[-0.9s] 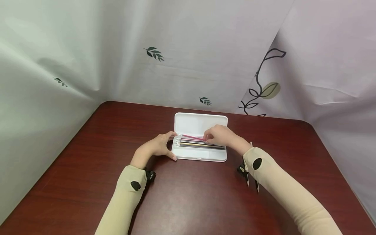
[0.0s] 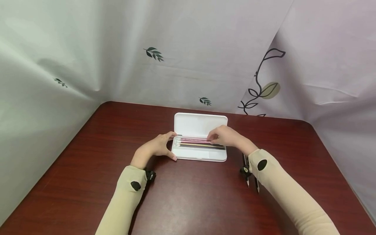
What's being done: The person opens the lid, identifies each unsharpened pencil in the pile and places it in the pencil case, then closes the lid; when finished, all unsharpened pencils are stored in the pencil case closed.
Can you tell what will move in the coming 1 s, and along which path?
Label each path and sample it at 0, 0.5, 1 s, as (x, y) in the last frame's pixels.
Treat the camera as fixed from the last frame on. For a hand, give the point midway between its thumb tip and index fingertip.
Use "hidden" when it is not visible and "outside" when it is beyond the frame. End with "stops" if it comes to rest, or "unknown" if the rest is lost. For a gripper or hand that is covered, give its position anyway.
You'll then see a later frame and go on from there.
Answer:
right hand: (207, 143) (213, 142) (233, 118)

